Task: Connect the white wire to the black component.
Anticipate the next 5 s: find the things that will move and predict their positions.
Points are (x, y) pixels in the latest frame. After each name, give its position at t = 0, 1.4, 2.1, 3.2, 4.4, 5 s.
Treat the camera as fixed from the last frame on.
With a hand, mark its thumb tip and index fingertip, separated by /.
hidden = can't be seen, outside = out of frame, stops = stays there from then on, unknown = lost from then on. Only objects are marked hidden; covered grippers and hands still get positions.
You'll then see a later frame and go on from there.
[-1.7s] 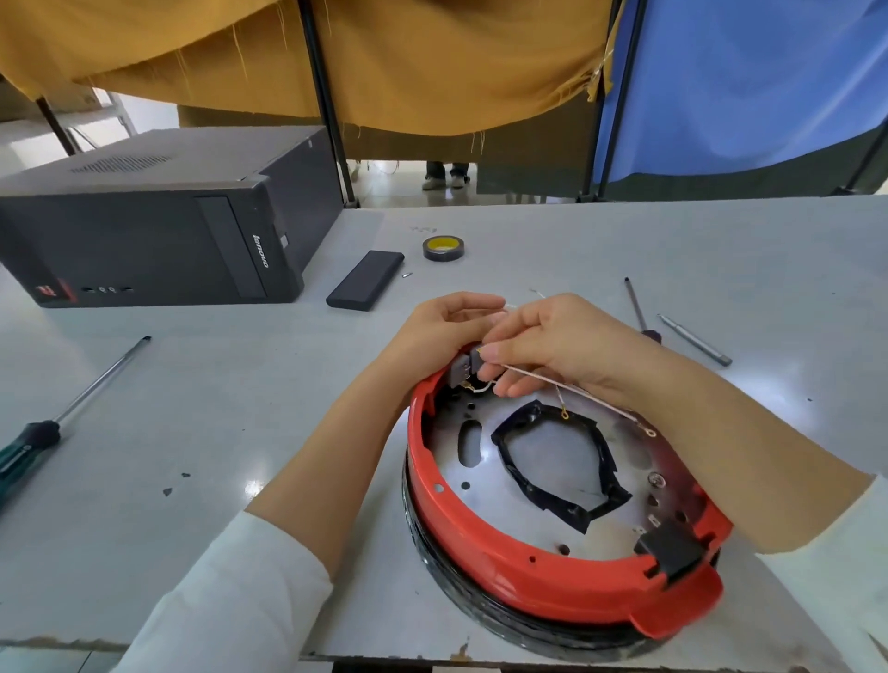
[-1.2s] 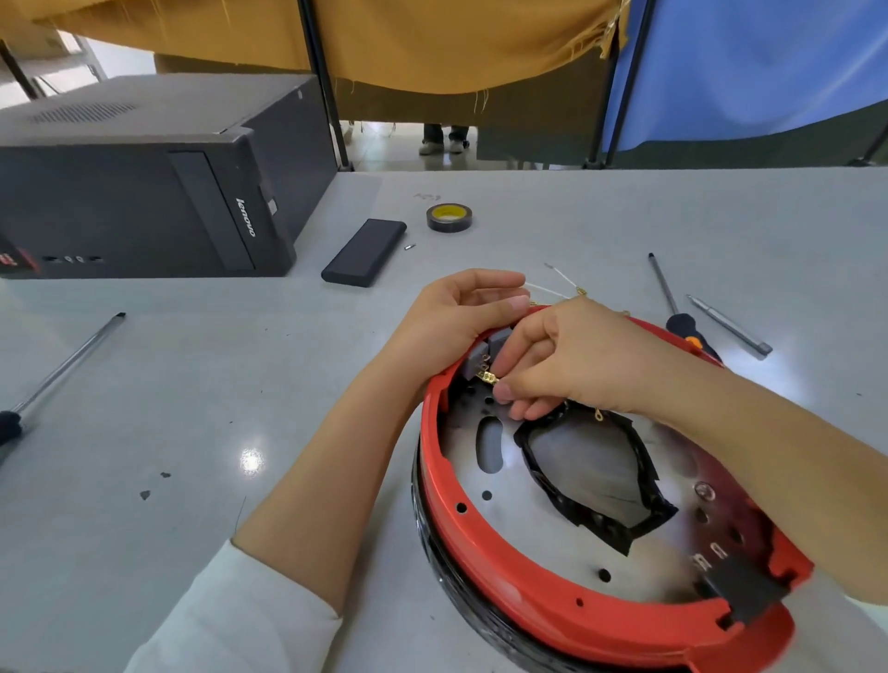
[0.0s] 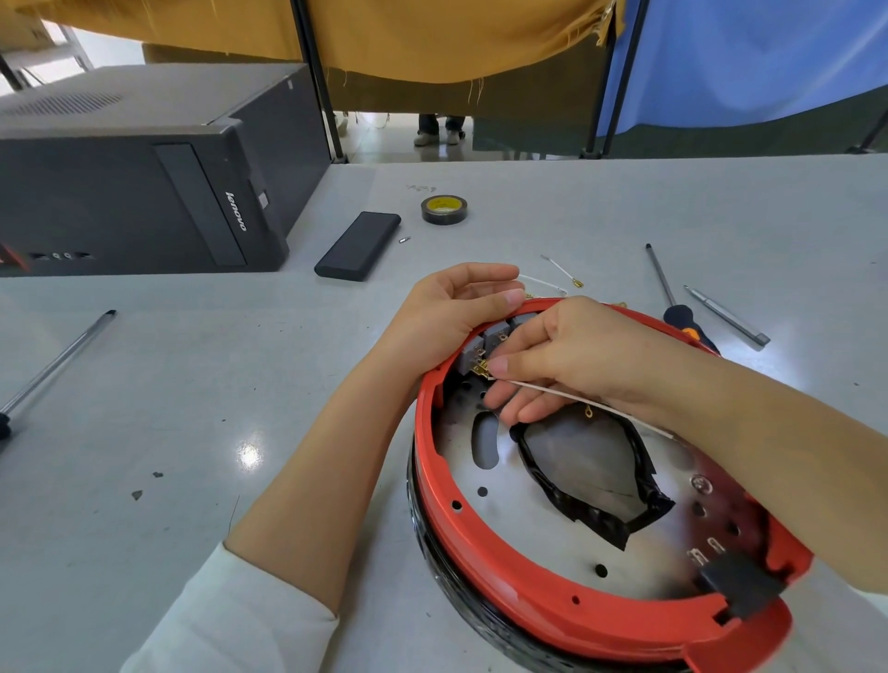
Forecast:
short white wire with ring terminal: (561, 269) (561, 269) (561, 269) (565, 265) (549, 225) (506, 342)
left hand: (518, 299)/(522, 276) (522, 301)/(529, 284) (529, 296)/(537, 297) (533, 294)/(528, 288) (524, 304)/(526, 285) (515, 307)/(518, 289)
right hand: (483, 367)/(483, 376) (496, 339)/(510, 366) (573, 299)/(565, 295) (585, 280)/(560, 282) (545, 233)/(534, 231) (506, 337)/(497, 340)

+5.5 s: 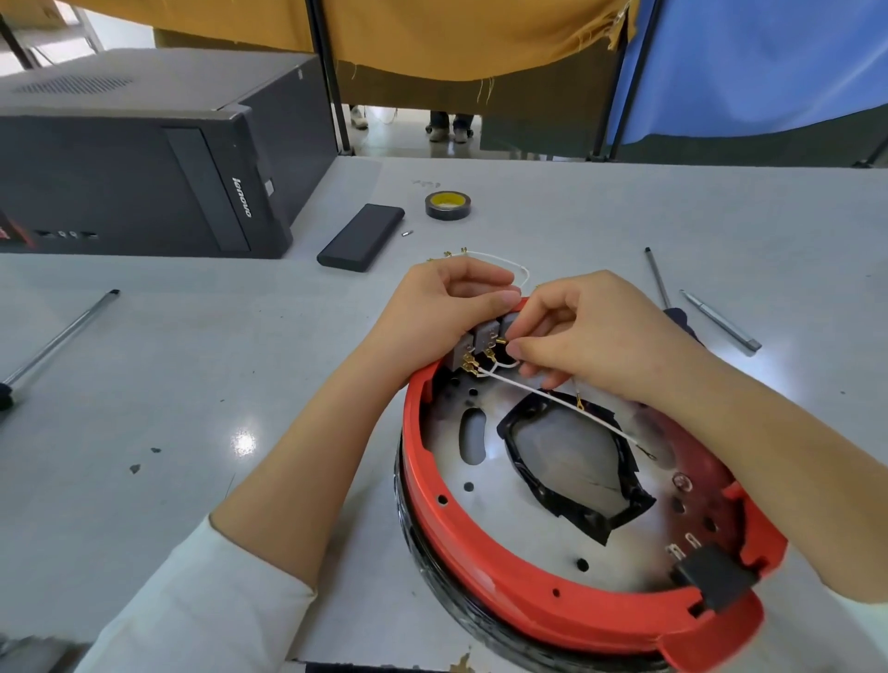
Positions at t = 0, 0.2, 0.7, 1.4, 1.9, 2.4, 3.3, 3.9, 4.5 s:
short white wire with ring terminal: (501, 341) (499, 350) (496, 350) (510, 367) (522, 381) (520, 373) stops
white wire harness with multiple brass terminals: (497, 260) (497, 260) (497, 260) (497, 260) (497, 260) (497, 260) (524, 260) (544, 213) (605, 177)
left hand: (515, 300)/(512, 283) (515, 301)/(513, 283) (514, 299)/(511, 282) (515, 300)/(516, 280) (516, 301)/(516, 280) (513, 301)/(516, 282) (487, 284)/(485, 265) (503, 182)/(514, 213) (471, 256)/(471, 237)
right hand: (505, 348)/(507, 345) (506, 353)/(504, 356) (497, 348)/(507, 345) (491, 349)/(502, 366) (489, 329)/(511, 356) (566, 266)/(549, 270) (546, 223)/(544, 211) (637, 137)/(663, 118) (643, 233)/(691, 230)

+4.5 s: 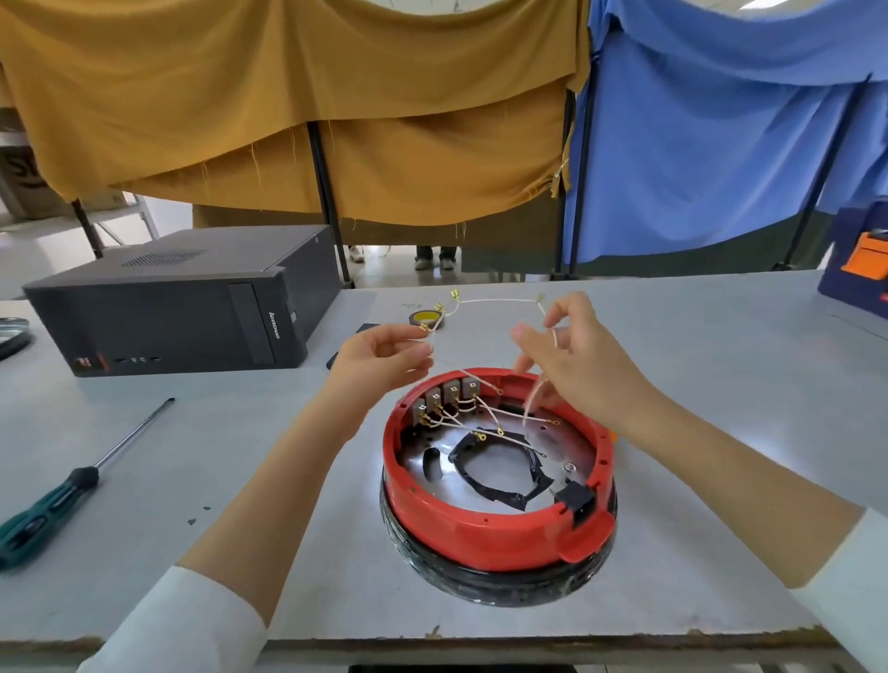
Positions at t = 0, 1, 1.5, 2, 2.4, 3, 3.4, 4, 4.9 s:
white wire harness with multiple brass terminals: (499, 300) (478, 457) (478, 448) (474, 450) (475, 449) (478, 415) (449, 422) (487, 438) (484, 474)
left hand: (429, 349)/(428, 338) (454, 365)/(464, 366) (460, 371)/(473, 366) (458, 369)/(474, 365) (461, 369)/(476, 363) (453, 348)/(462, 353) (452, 355)/(445, 367) (461, 371)/(454, 396) (449, 373)/(462, 371)
right hand: (513, 328)/(539, 325) (483, 395)/(483, 404) (479, 391)/(482, 402) (484, 390)/(486, 401) (481, 388)/(484, 399) (460, 363)/(454, 377) (446, 379)/(432, 383) (477, 384)/(478, 390) (490, 400)/(491, 412)

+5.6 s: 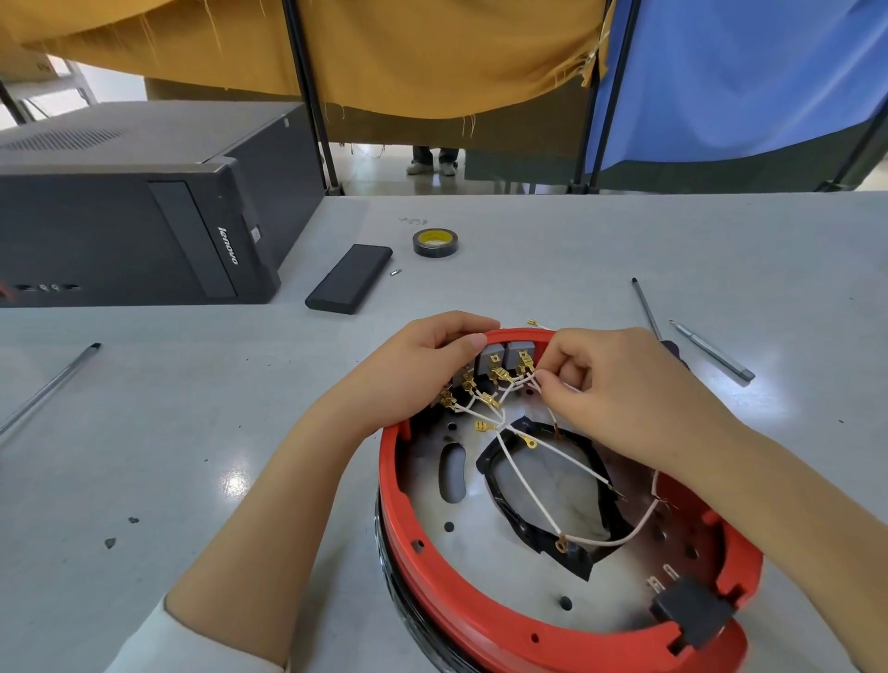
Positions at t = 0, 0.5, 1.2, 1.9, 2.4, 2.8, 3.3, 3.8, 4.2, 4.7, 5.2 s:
white wire harness with multiple brass terminals: (527, 486) (524, 485) (521, 482) (503, 470) (503, 467) (499, 472) (498, 476) (520, 482) (505, 481) (506, 486) (498, 483)
right hand: (542, 376)/(545, 390) (540, 374)/(543, 388) (537, 365)/(539, 378) (533, 357)/(541, 371) (534, 358)/(540, 370) (505, 363)/(504, 364) (512, 377)/(527, 380) (518, 377)/(537, 381) (481, 361)/(511, 369) (492, 358)/(511, 372) (494, 357)/(517, 374)

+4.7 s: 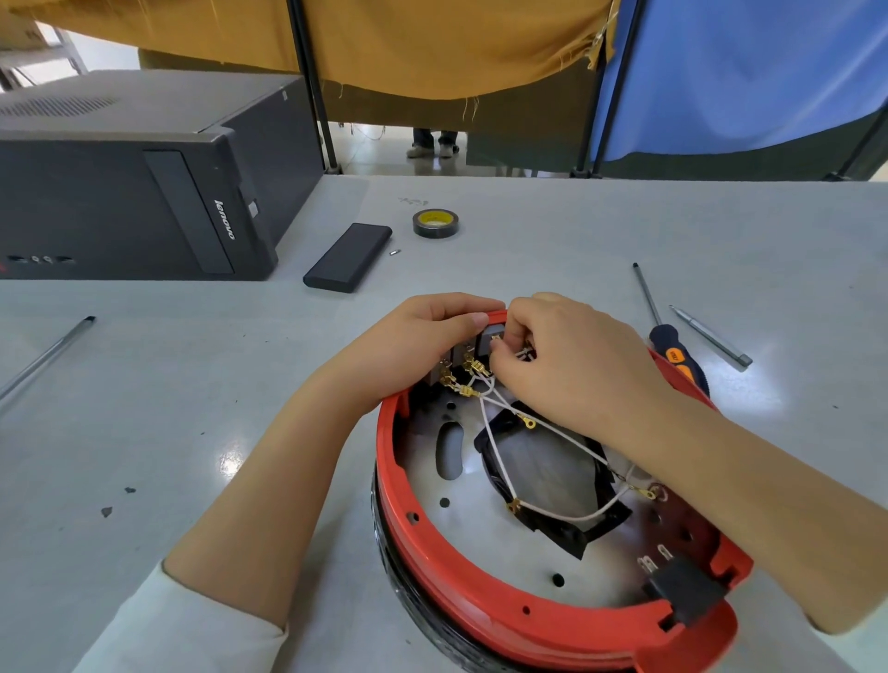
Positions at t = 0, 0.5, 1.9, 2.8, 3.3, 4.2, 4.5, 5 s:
white wire harness with multiple brass terminals: (502, 463) (494, 460) (486, 456) (495, 455) (478, 454) (474, 441) (449, 443) (453, 441)

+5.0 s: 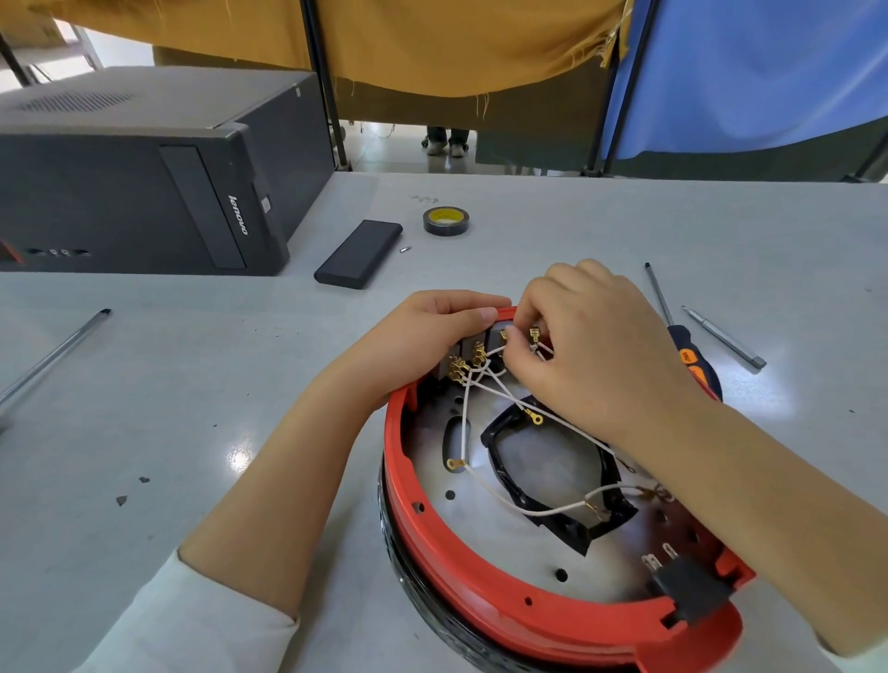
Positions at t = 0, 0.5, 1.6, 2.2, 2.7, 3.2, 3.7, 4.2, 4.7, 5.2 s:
white wire harness with multiple brass terminals: (463, 441) (487, 452) (471, 450) (464, 439) (457, 435) (454, 448) (473, 455) (479, 454) (472, 452) (460, 439)
right hand: (511, 328)/(524, 335) (463, 352)/(490, 361) (464, 345)/(491, 356) (493, 346)/(480, 357) (490, 345)/(481, 345) (448, 357)/(478, 371) (458, 360)/(486, 372) (464, 363)/(482, 381) (460, 354)/(482, 374) (453, 349)/(472, 371)

